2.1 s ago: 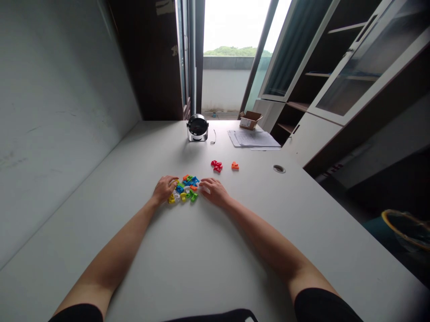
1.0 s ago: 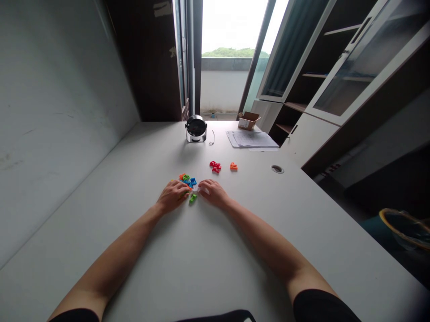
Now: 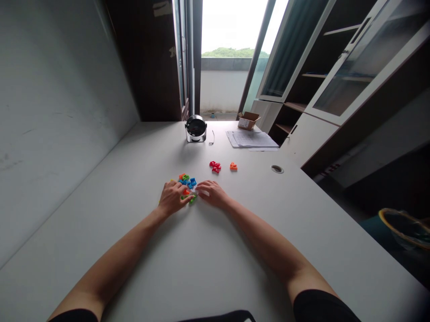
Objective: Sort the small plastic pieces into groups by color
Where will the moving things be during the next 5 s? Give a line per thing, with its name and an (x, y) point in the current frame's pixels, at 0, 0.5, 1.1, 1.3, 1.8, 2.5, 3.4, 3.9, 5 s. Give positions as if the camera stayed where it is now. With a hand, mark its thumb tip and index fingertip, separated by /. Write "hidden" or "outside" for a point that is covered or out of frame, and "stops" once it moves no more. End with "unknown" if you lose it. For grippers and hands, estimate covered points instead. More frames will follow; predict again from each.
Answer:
orange plastic piece: (186, 192) (187, 190) (194, 192) (194, 192) (196, 193) (194, 193) (194, 190) (194, 191) (232, 172)
left hand: (192, 196)/(188, 192) (188, 191)/(188, 190) (193, 193)/(192, 193) (192, 193)/(192, 193) (193, 196)/(195, 191) (193, 196)/(195, 189) (193, 195)/(192, 192) (193, 196)/(192, 194) (193, 202)/(198, 196)
right hand: (200, 194)/(195, 190) (200, 194)/(196, 190) (198, 192)/(195, 188) (199, 193)/(197, 190) (199, 194)/(200, 194) (197, 192)/(200, 196) (200, 191)/(198, 190) (198, 193)/(197, 191) (233, 173)/(237, 173)

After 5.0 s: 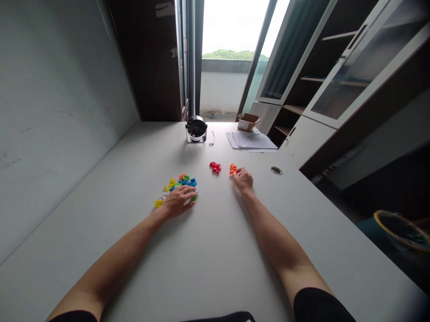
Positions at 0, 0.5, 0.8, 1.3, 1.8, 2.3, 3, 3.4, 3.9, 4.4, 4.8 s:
white plastic piece: hidden (194, 191) (197, 195) (198, 193) (198, 191) (197, 192) (195, 192) (194, 191) (195, 189) (197, 186) (204, 186)
left hand: (194, 203)/(198, 197) (190, 198)/(196, 198) (192, 200)/(197, 201) (191, 199)/(195, 198) (191, 200)/(196, 197) (191, 198)/(198, 193) (192, 196)/(194, 193) (192, 193)/(192, 194) (191, 194)/(193, 190) (196, 192)/(198, 183) (200, 190)/(204, 183)
right hand: (234, 174)/(237, 174) (235, 174)/(236, 174) (236, 172)/(234, 172) (206, 192)/(198, 190) (202, 195)/(196, 189) (202, 193)/(200, 191) (199, 193)/(197, 192) (199, 193)/(196, 189) (201, 191)/(199, 190) (202, 188)/(203, 195) (209, 184)/(205, 195)

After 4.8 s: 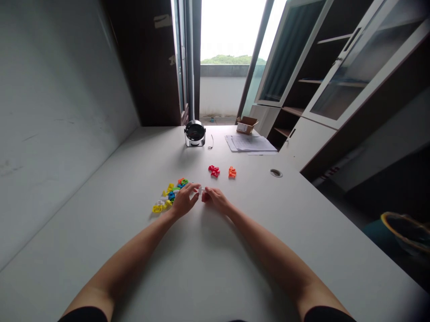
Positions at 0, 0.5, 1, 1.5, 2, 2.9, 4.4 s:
white plastic piece: (201, 190) (198, 195) (198, 193) (198, 194) (244, 174) (245, 176) (249, 173)
left hand: (198, 195)/(202, 187) (199, 199)/(201, 190) (197, 196)/(197, 191) (197, 196)/(196, 197) (194, 197)/(196, 193) (194, 198)/(195, 196) (192, 195)/(192, 186)
right hand: (206, 188)/(203, 199) (204, 189)/(203, 204) (201, 194)/(200, 192) (202, 195)/(202, 192) (246, 174)/(248, 176) (246, 176)/(246, 180) (236, 177)/(234, 177)

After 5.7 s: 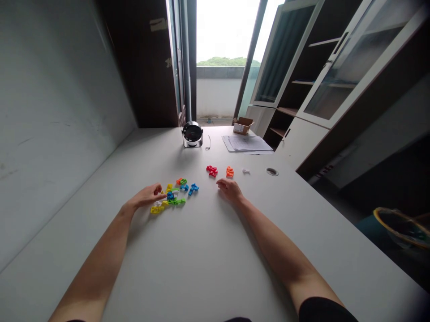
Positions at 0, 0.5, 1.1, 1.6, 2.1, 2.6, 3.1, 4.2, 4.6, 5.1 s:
white plastic piece: (159, 203) (158, 198) (158, 189) (164, 192) (180, 193) (189, 198) (189, 197) (192, 198) (190, 202) (194, 198)
left hand: (167, 195)/(161, 194) (165, 192)/(165, 193) (162, 190)/(161, 189) (165, 189)/(161, 195) (181, 193)/(175, 193) (190, 196)/(186, 199) (188, 199)/(187, 198) (192, 201)/(194, 199) (191, 201)/(189, 199) (192, 200)/(190, 200)
right hand: (220, 185)/(218, 185) (220, 185)/(217, 185) (220, 185)/(218, 186) (220, 185)/(217, 186) (219, 186)/(216, 186) (207, 192)/(206, 194) (206, 194)/(205, 196) (205, 194)/(204, 196) (206, 194)/(204, 196) (198, 204)/(194, 196)

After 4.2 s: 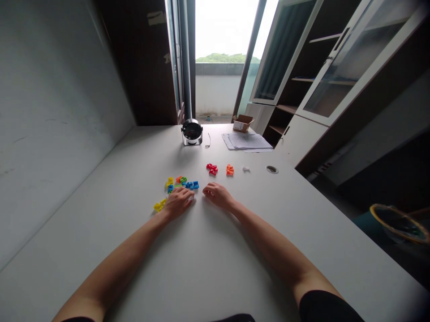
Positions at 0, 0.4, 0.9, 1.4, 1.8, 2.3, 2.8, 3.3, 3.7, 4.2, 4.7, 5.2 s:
white plastic piece: (193, 197) (190, 200) (195, 197) (194, 198) (193, 196) (194, 197) (194, 197) (194, 198) (195, 197) (224, 176) (244, 172) (243, 173)
left hand: (192, 199)/(194, 197) (191, 200)/(189, 197) (192, 198)/(190, 198) (193, 199)/(192, 199) (191, 198)/(190, 199) (191, 199)/(191, 201) (193, 201)/(190, 202) (192, 201)/(190, 202) (191, 199)/(192, 199) (188, 198)/(192, 198) (188, 198)/(191, 200) (180, 191)/(182, 189)
right hand: (206, 192)/(204, 194) (206, 192)/(204, 194) (198, 202)/(195, 194) (199, 200)/(198, 197) (199, 202)/(195, 192) (198, 201)/(195, 195) (198, 201)/(197, 197) (198, 202)/(196, 197) (201, 199)/(198, 197) (225, 177)/(226, 176) (245, 177)/(244, 174) (241, 176)/(241, 176)

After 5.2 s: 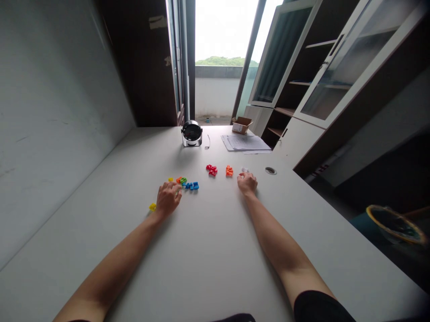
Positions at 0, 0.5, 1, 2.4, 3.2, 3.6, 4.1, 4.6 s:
orange plastic piece: (179, 180) (179, 182) (179, 185) (196, 203) (198, 196) stops
left hand: (181, 192)/(182, 189) (183, 191)/(185, 180) (181, 191)/(181, 188) (192, 203)/(195, 202) (195, 196)/(195, 197) (196, 198)/(196, 195) (195, 196)/(196, 198) (196, 199)/(198, 197)
right hand: (241, 177)/(240, 177) (237, 177)/(236, 178) (237, 177)/(235, 178) (212, 187)/(209, 188) (200, 197)/(198, 195) (200, 198)/(203, 198) (200, 199)/(199, 197) (200, 197)/(203, 199)

